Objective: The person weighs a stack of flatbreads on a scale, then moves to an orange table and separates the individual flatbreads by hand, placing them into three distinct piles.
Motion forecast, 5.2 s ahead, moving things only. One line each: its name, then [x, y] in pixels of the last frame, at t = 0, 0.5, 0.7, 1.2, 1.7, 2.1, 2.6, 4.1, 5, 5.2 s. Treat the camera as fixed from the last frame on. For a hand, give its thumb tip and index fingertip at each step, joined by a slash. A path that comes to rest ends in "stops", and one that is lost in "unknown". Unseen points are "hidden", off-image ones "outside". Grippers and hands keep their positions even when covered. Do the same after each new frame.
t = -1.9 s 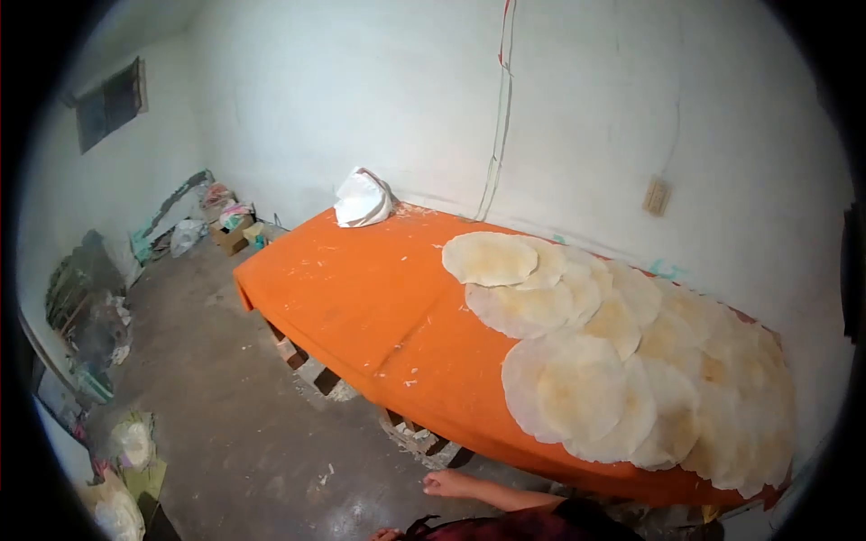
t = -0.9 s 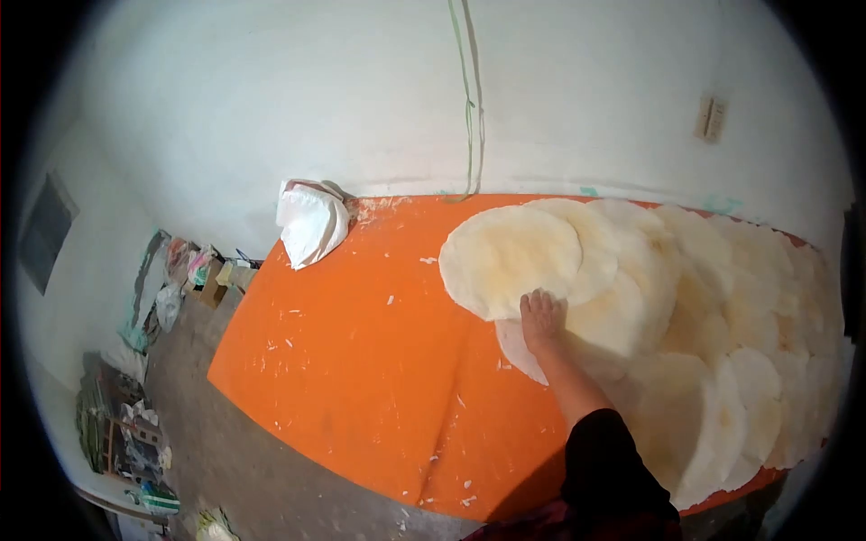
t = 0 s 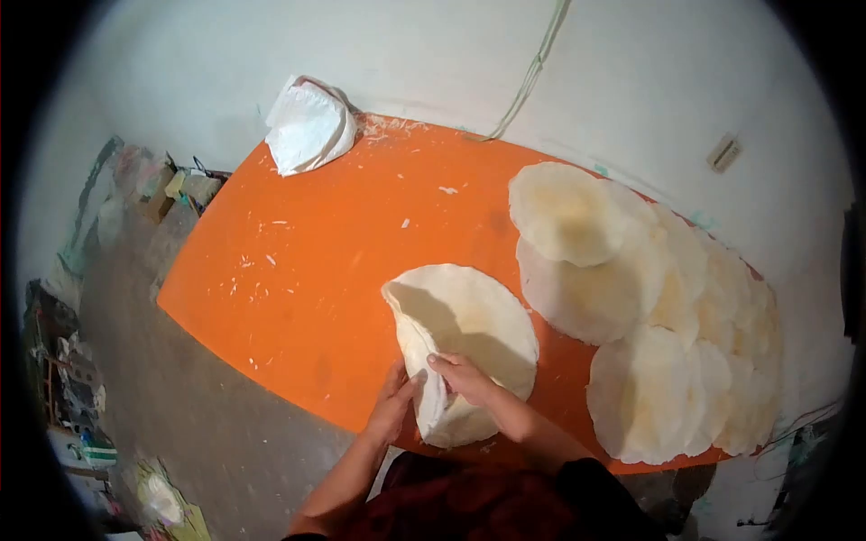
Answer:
thin round flatbread: [417, 358] [414, 354] [408, 340] [339, 293] [284, 305] stops
thin round flatbread: [467, 352] [468, 348] [470, 343] [510, 277] [424, 170] [388, 266] stops
thin round flatbread: hidden hidden hidden hidden hidden hidden hidden [506, 344] [490, 349] [487, 353]
thin round flatbread: [568, 212] [568, 212] [568, 212] [568, 212] [568, 212] [568, 212] [571, 203] [555, 375] [545, 374] [545, 371]
left hand: [415, 379]/[414, 364] [426, 375]/[421, 348] [424, 352]/[426, 341] [277, 301]/[282, 301] [341, 357]/[329, 338] [414, 389]/[397, 360] [422, 380]/[400, 355] [501, 400]/[502, 376] [489, 394]/[483, 385] [486, 383]/[480, 380]
right hand: [429, 359]/[422, 370] [418, 355]/[413, 355] [418, 356]/[418, 354] [573, 270]/[570, 269] [405, 246]/[400, 238] [507, 280]/[505, 275] [574, 246]/[571, 240] [500, 375]/[489, 372] [496, 384]/[501, 367] [509, 374]/[507, 375]

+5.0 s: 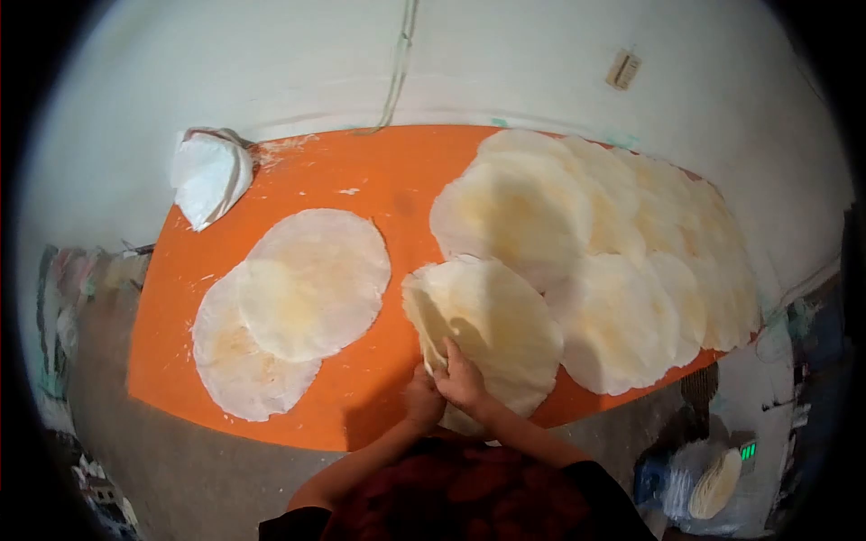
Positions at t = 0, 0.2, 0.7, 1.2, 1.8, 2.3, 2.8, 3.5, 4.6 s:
thin round flatbread: [424, 331] [424, 336] [352, 214] [259, 270] [264, 231] stops
thin round flatbread: [490, 338] [491, 334] [551, 269] [508, 238] [305, 321] [324, 328] stops
thin round flatbread: [507, 220] [507, 220] [507, 220] [507, 220] [507, 220] [507, 222] [502, 218] [250, 289] [250, 312]
thin round flatbread: hidden hidden hidden hidden hidden hidden hidden [472, 210] [542, 190]
left hand: [444, 374]/[437, 367] [435, 364]/[430, 364] [269, 246]/[270, 242] [246, 319]/[250, 321] [359, 419]/[336, 394] [360, 414]/[339, 397] [357, 417]/[337, 397] [356, 420]/[334, 402] [366, 412]/[341, 395]
right hand: [444, 363]/[445, 344] [456, 349]/[456, 350] [636, 305]/[634, 302] [589, 222]/[585, 214] [341, 392]/[324, 377] [498, 292]/[508, 268] [489, 257]/[491, 255] [229, 359]/[217, 345] [542, 252]/[536, 234]

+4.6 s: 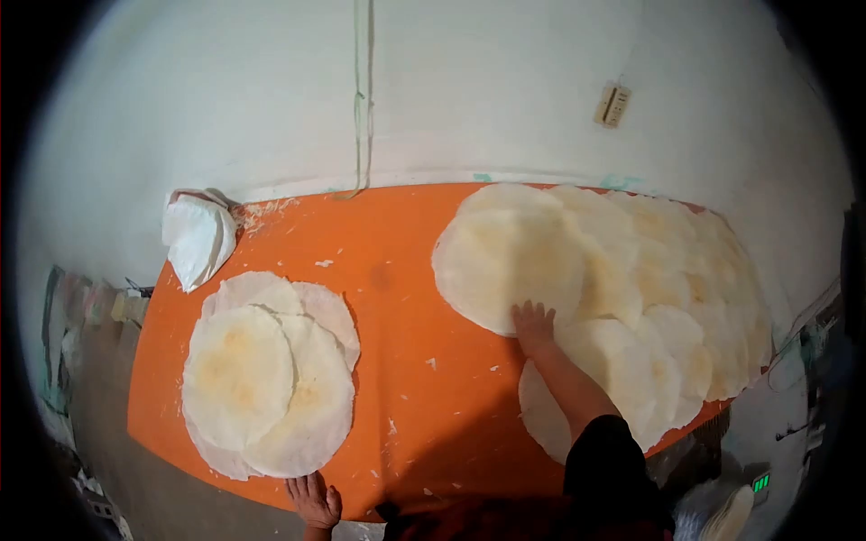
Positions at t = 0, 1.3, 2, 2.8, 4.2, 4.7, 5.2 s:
thin round flatbread: hidden [365, 416] [366, 427] [276, 332] [331, 338] [331, 338] hidden
thin round flatbread: [507, 270] [399, 446] [395, 438] [471, 318] [260, 363] [260, 363] hidden
thin round flatbread: [589, 385] [589, 385] [589, 385] [589, 385] [590, 391] [557, 401] [241, 322]
left hand: [331, 488]/[309, 470] [389, 460]/[383, 428] [375, 474]/[383, 448] [243, 365]/[259, 369] [498, 452]/[501, 460] [528, 403]/[528, 404] [209, 421]/[216, 405]
right hand: [521, 326]/[515, 306] [394, 480]/[390, 452] [392, 474]/[399, 443] [516, 345]/[518, 333] [561, 448]/[563, 448] [550, 479]/[556, 479] [482, 481]/[487, 469]

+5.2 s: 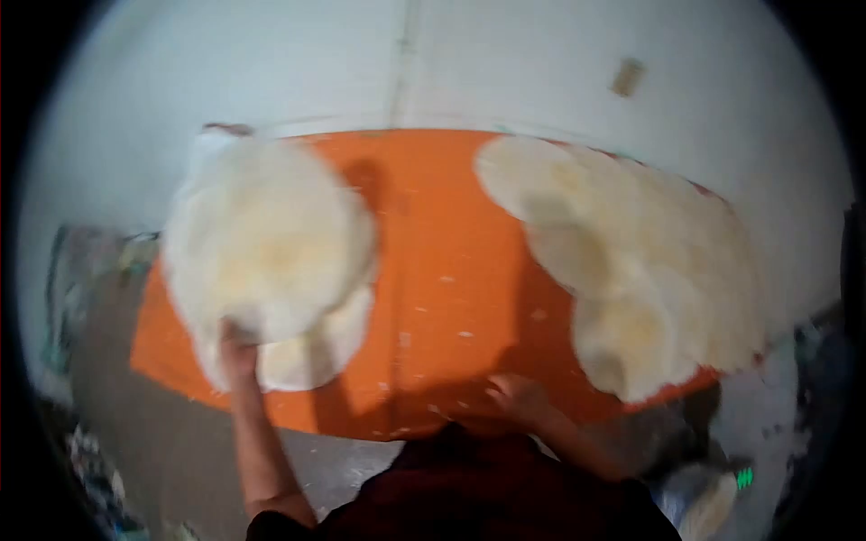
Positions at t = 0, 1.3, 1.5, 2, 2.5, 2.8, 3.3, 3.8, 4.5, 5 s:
thin round flatbread: [264, 241] [238, 302] [238, 302] [238, 302] hidden hidden hidden hidden hidden hidden
thin round flatbread: hidden [477, 334] [460, 351] [316, 300] [269, 310] [282, 331] stops
thin round flatbread: [625, 345] [530, 361] [513, 357] [512, 265] [427, 171] [303, 241] [338, 241] stops
thin round flatbread: [529, 177] [529, 177] [529, 177] [529, 177] [529, 177] [529, 177] [529, 177] [529, 177] [538, 178] [480, 296]
left hand: [226, 320]/[235, 305] [495, 356]/[494, 340] [458, 349]/[466, 349] [231, 310]/[246, 302] [228, 363]/[225, 363] [216, 381]/[236, 372] [254, 499]/outside [473, 338]/[462, 310] [476, 335]/[462, 308] [438, 308]/[440, 296]
right hand: [491, 392]/[496, 381] [495, 331]/[485, 332] [475, 345]/[467, 340] [599, 263]/[594, 256] [349, 164]/[349, 162] [283, 308]/[277, 290] [420, 311]/[421, 292] [537, 234]/[547, 217] [542, 211]/[542, 208] [465, 317]/[467, 326]

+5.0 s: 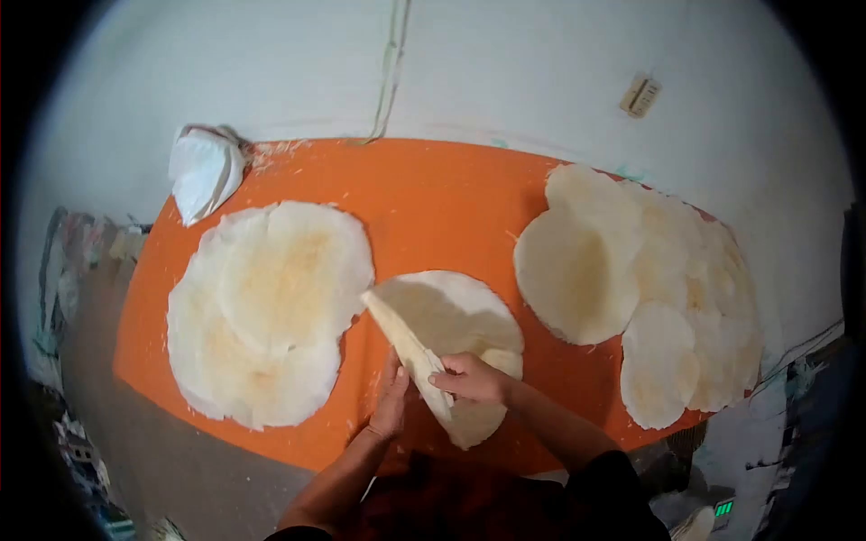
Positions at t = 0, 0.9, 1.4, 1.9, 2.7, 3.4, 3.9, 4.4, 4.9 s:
thin round flatbread: [410, 354] [295, 236] [241, 274] [252, 263] [270, 244] [270, 244] [270, 244] [270, 244] hidden
thin round flatbread: [453, 345] [535, 261] [507, 284] [178, 253] [220, 328] stops
thin round flatbread: hidden hidden hidden hidden hidden hidden [478, 375] [476, 361] [273, 311]
thin round flatbread: [575, 276] [575, 276] [575, 276] [575, 276] [574, 278] [556, 305] [522, 359] [532, 341] [541, 240]
left hand: [401, 366]/[408, 346] [209, 262]/[216, 272] [224, 309]/[228, 308] [276, 442]/[287, 442] [408, 445]/[412, 451] [487, 403]/[482, 403] [487, 405]/[484, 385] [458, 367]/[463, 372] [214, 367]/[221, 364]
right hand: [430, 379]/[434, 385] [640, 276]/[637, 285] [511, 198]/[523, 207] [138, 310]/[139, 308] [548, 338]/[567, 322] [556, 354]/[554, 352] [496, 423]/[491, 390] [566, 355]/[564, 359] [616, 211]/[618, 221]

